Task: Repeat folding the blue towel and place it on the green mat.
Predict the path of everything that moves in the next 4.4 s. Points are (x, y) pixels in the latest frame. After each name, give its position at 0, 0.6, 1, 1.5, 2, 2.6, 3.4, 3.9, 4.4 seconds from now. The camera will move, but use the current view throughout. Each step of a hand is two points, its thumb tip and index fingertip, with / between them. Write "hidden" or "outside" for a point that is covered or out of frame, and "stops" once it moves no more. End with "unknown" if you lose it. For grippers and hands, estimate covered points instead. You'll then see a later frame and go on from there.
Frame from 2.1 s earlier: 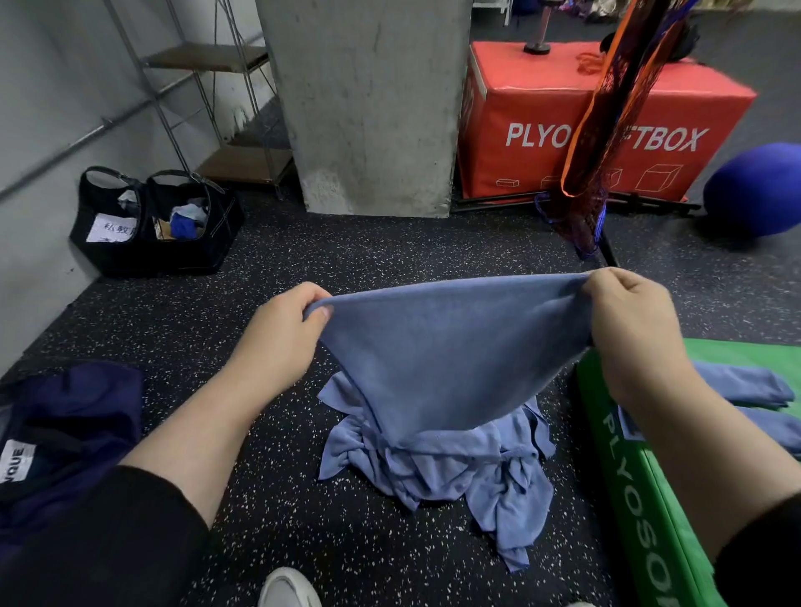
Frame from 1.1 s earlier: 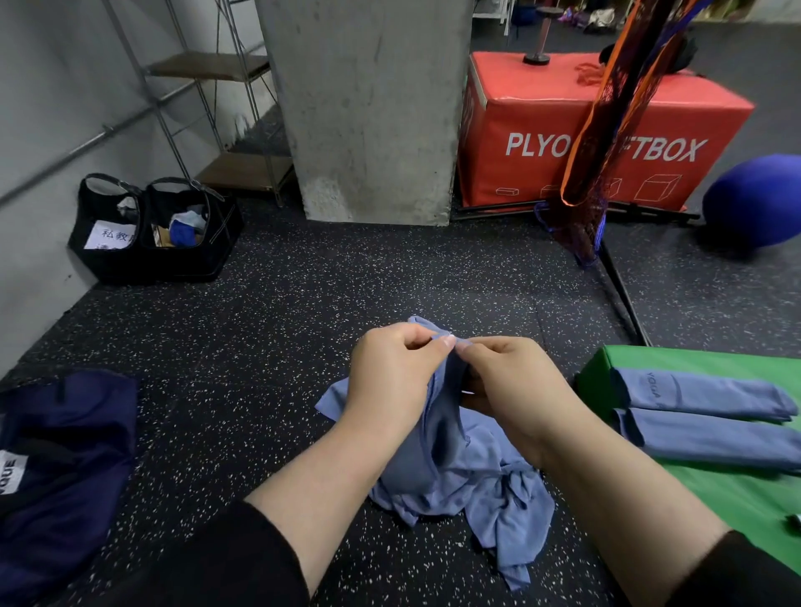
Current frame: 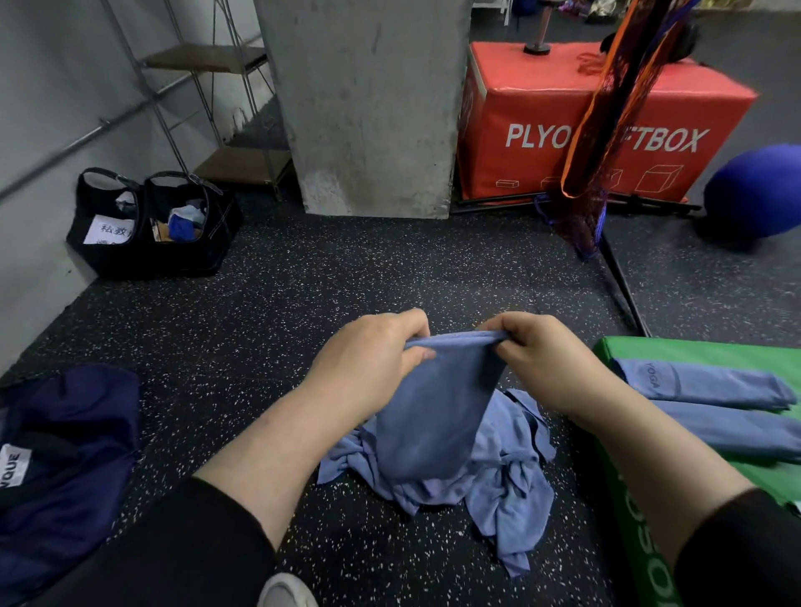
blue towel: (438, 403) (445, 402) (435, 397) (453, 372) (439, 384) (465, 373) (509, 348) (606, 425) (674, 438)
left hand: (435, 346)/(419, 345) (423, 348)/(407, 362) (427, 333)/(418, 354) (452, 343)/(459, 348) (452, 356)/(444, 348) (453, 431)/(455, 394) (424, 379)/(418, 381) (551, 408)/(552, 411) (634, 423)/(635, 426)
right hand: (506, 345)/(479, 348) (472, 347)/(483, 355) (453, 347)/(461, 367) (454, 308)/(447, 338) (461, 325)/(453, 320) (546, 282)/(536, 280) (639, 320)/(626, 317) (763, 455)/(772, 451) outside

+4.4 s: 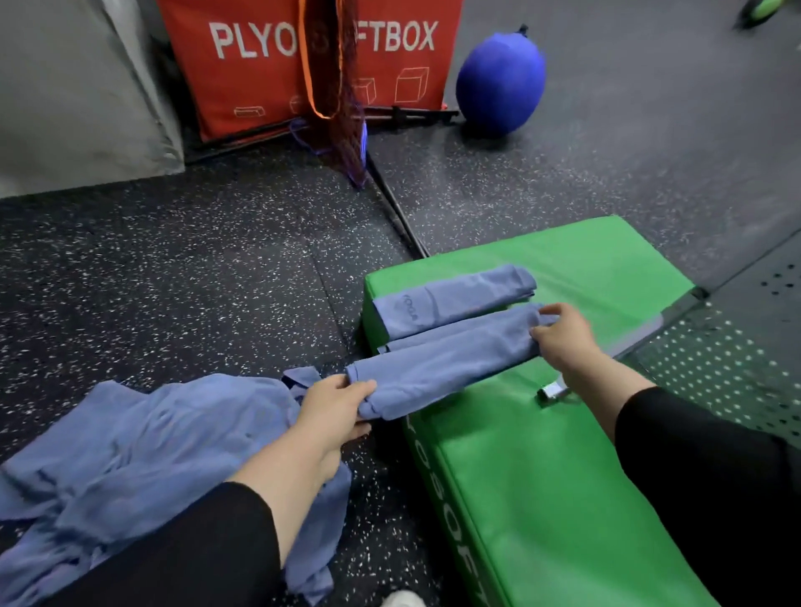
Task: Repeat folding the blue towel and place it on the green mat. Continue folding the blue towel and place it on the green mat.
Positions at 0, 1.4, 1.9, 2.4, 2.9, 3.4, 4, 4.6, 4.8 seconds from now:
blue towel: hidden (122, 507) (136, 501) outside outside outside outside outside outside
left hand: (373, 382)/(373, 386) (38, 571)/(44, 562) (67, 546)/(73, 537) outside outside outside outside outside outside
right hand: (536, 330)/(541, 314) (200, 485)/(198, 451) (214, 472)/(209, 470) outside outside outside outside outside outside

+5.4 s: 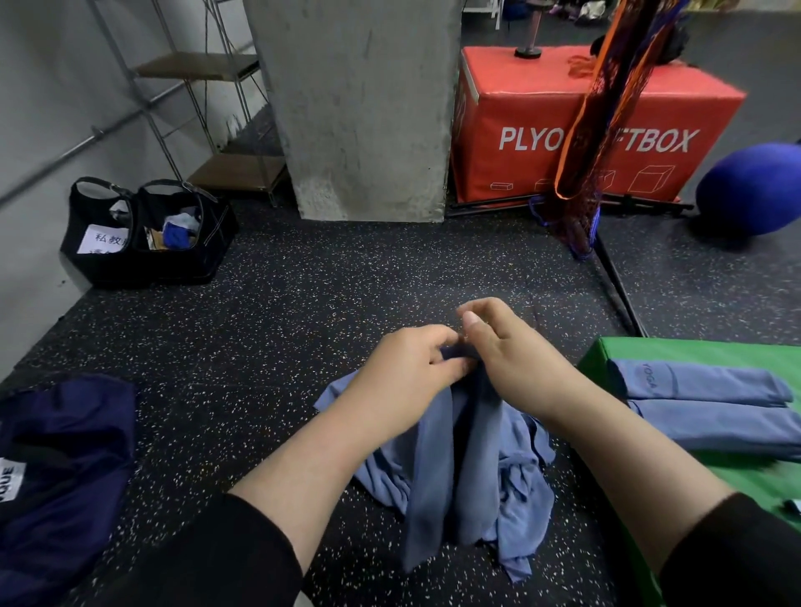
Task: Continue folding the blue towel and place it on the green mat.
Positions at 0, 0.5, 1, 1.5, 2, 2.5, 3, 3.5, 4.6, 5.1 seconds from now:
blue towel: (453, 451) (435, 386) (447, 432) (418, 396) (447, 434) (446, 418) (424, 429) (408, 398) (430, 416) (446, 410)
left hand: (467, 358)/(469, 355) (381, 310)/(374, 329) (455, 353)/(460, 352) (377, 327)/(379, 330) (416, 342)/(410, 351) (437, 361)/(450, 338) (411, 336)/(410, 347) (418, 334)/(419, 344) (436, 346)/(442, 311) (422, 340)/(444, 299)
right hand: (466, 312)/(455, 314) (458, 355)/(499, 364) (460, 361)/(453, 359) (450, 382)/(479, 373) (447, 382)/(482, 372) (439, 388)/(450, 380) (467, 370)/(461, 368) (445, 376)/(446, 377) (458, 353)/(435, 356) (482, 346)/(458, 349)

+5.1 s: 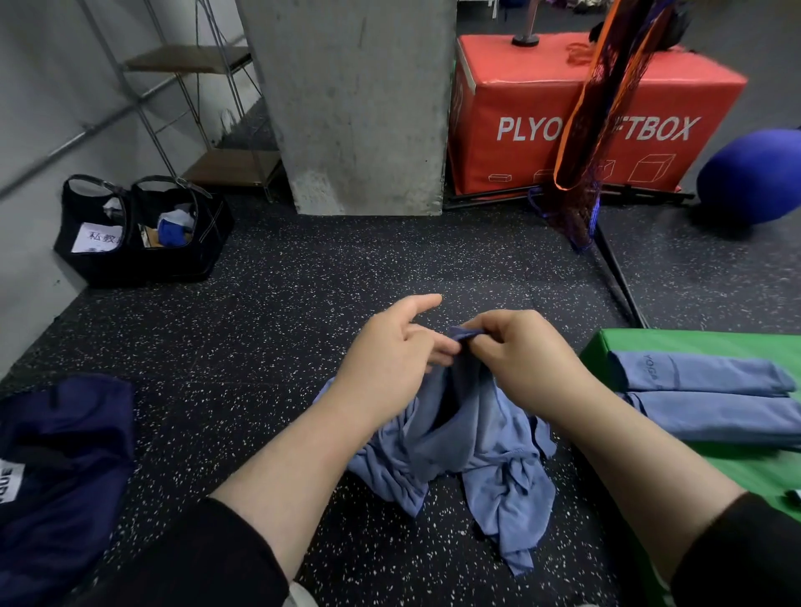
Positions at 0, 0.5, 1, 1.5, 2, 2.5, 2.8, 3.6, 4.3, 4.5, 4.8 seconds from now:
blue towel: (444, 407) (433, 427) (426, 415) (439, 391) (443, 391) (450, 389) (443, 364) (388, 426) (443, 387) (431, 384) (430, 372)
left hand: (419, 335)/(440, 293) (453, 347)/(449, 360) (439, 365)/(419, 377) (356, 378)/(351, 390) (272, 359)/(281, 373) (309, 343)/(316, 339) (305, 308)/(305, 323) (453, 336)/(424, 345) (408, 382)/(376, 380) (333, 360)/(321, 377) (297, 317)/(299, 335)
right hand: (480, 340)/(456, 344) (467, 338)/(460, 348) (468, 333)/(478, 346) (544, 300)/(532, 309) (563, 320)/(555, 327) (585, 318)/(576, 325) (589, 317)/(580, 331) (423, 358)/(432, 347) (523, 291)/(511, 306) (546, 297)/(536, 311) (569, 301)/(554, 309)

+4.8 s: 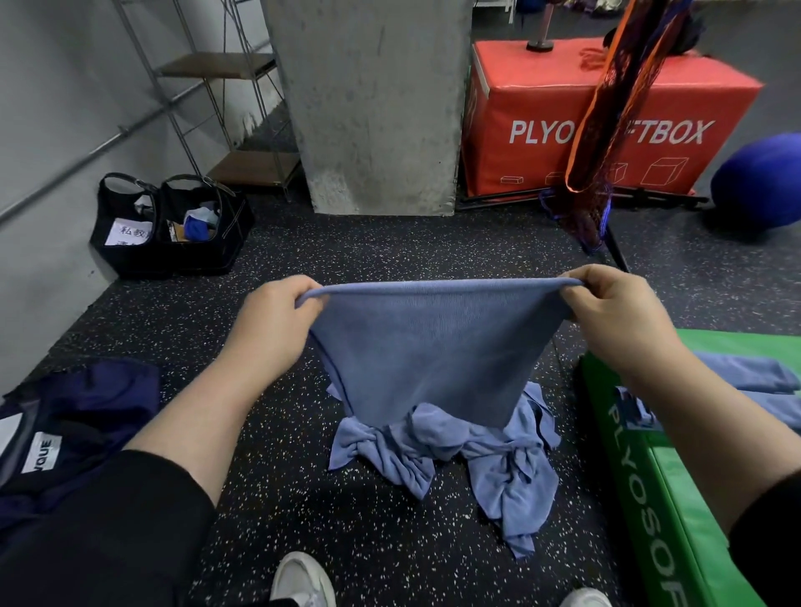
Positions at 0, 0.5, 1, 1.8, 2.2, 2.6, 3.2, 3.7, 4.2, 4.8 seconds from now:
blue towel: (438, 348) (445, 334) (446, 341) (450, 344) (450, 359) (447, 376) (451, 385) (460, 340) (472, 376) (461, 346)
left hand: (319, 296)/(321, 312) (320, 271)/(322, 284) (322, 279)/(327, 279) (322, 283)/(328, 284) (346, 306)/(346, 305) (439, 294)/(440, 307) (457, 302)/(464, 308) (423, 300)/(434, 286) (456, 367)/(449, 309) (415, 312)/(395, 324)
right hand: (566, 286)/(552, 293) (584, 270)/(568, 275) (569, 278)/(558, 284) (593, 283)/(586, 295) (554, 302)/(551, 303) (475, 313)/(462, 326) (459, 314)/(448, 334) (486, 305)/(465, 301) (494, 321)/(491, 318) (515, 297)/(513, 300)

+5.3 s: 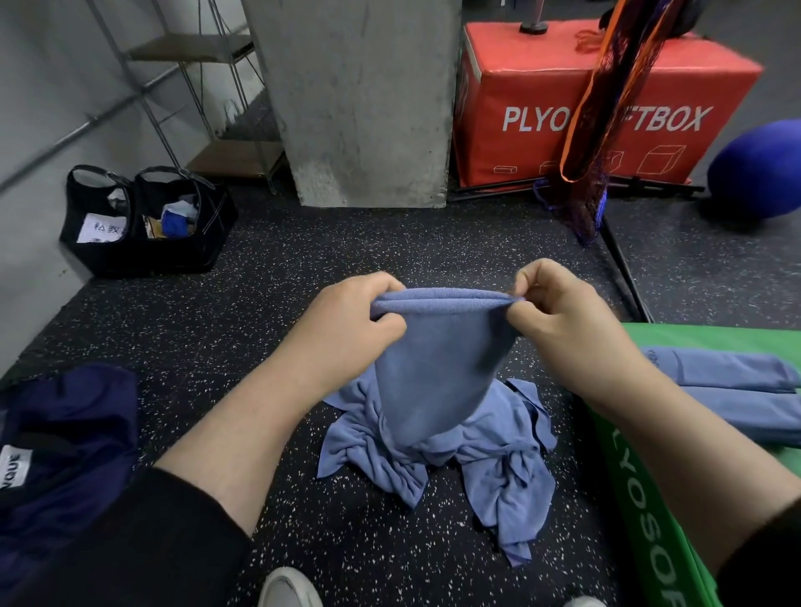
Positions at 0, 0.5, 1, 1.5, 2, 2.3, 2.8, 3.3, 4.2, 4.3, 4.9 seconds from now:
blue towel: (438, 360) (470, 380) (436, 382) (425, 385) (435, 367) (446, 381) (474, 365) (464, 390) (446, 342) (449, 342) (467, 335)
left hand: (387, 318)/(406, 310) (444, 347)/(432, 345) (421, 335)/(413, 348) (410, 322)/(415, 302) (402, 314)/(412, 257) (450, 350)/(454, 320) (462, 430)/(456, 389) (400, 471)/(399, 435) (333, 345)/(326, 321) (346, 357)/(337, 327) (348, 357)/(358, 349)
right hand: (513, 308)/(515, 301) (503, 320)/(476, 310) (475, 336)/(471, 337) (449, 337)/(447, 351) (462, 329)/(447, 319) (454, 327)/(450, 299) (542, 255)/(530, 248) (576, 283)/(563, 284) (575, 291)/(566, 291) (578, 288)/(566, 287) (606, 299)/(597, 303)

